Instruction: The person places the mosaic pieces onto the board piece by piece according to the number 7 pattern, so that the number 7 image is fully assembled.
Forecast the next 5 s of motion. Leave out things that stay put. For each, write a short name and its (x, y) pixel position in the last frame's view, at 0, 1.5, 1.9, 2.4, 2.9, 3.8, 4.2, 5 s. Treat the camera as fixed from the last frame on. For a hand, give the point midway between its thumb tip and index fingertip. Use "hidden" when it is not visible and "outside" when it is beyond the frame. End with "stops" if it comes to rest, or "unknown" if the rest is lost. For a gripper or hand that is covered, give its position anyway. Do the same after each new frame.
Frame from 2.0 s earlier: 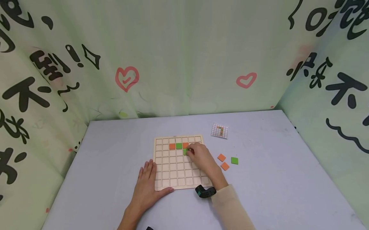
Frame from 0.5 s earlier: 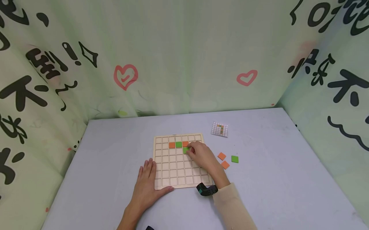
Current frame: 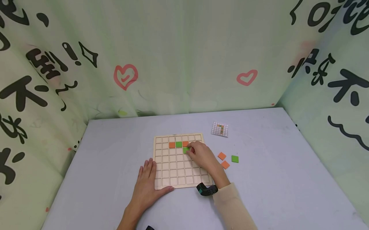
orange square mosaic tile: (222, 156) (222, 156) (222, 156) (222, 156) (222, 156) (222, 154) (219, 149) (214, 150)
right hand: (192, 149) (198, 145) (210, 143) (221, 148) (226, 153) (225, 150) (221, 148) (217, 148)

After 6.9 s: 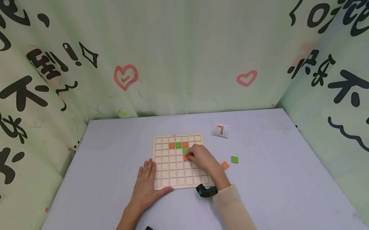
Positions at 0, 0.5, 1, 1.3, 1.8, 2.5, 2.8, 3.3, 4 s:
right hand: (191, 156) (195, 153) (201, 150) (202, 149) (201, 151) (202, 153) (204, 153) (215, 151) (233, 157)

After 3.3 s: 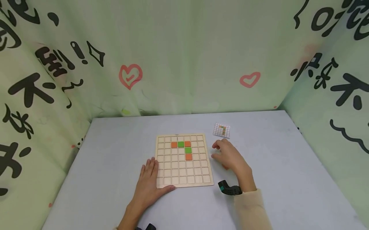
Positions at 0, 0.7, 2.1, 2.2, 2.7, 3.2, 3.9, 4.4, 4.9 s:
green square mosaic tile: (236, 160) (236, 160) (229, 154) (227, 154) (217, 154) (207, 157) (198, 160) (196, 161) (192, 163)
right hand: (217, 151) (235, 157) (233, 154) (231, 153) (221, 153) (212, 156) (202, 158) (200, 159) (197, 161)

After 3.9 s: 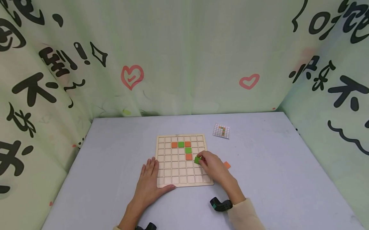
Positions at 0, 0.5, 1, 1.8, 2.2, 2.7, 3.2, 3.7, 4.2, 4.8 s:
green square mosaic tile: (198, 160) (196, 161) (193, 163) (192, 163) stops
right hand: (202, 158) (201, 159) (197, 162) (197, 161) (197, 162) (197, 162) (197, 163) stops

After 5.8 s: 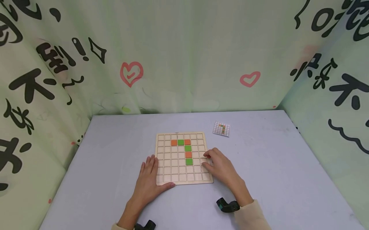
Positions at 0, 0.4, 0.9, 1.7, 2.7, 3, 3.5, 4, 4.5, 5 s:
orange square mosaic tile: (226, 164) (226, 164) (226, 164) (226, 163) (217, 162) (211, 163) (202, 165) (195, 167) stops
right hand: (208, 159) (215, 159) (223, 160) (229, 161) (218, 161) (213, 162) (205, 164) (199, 166) stops

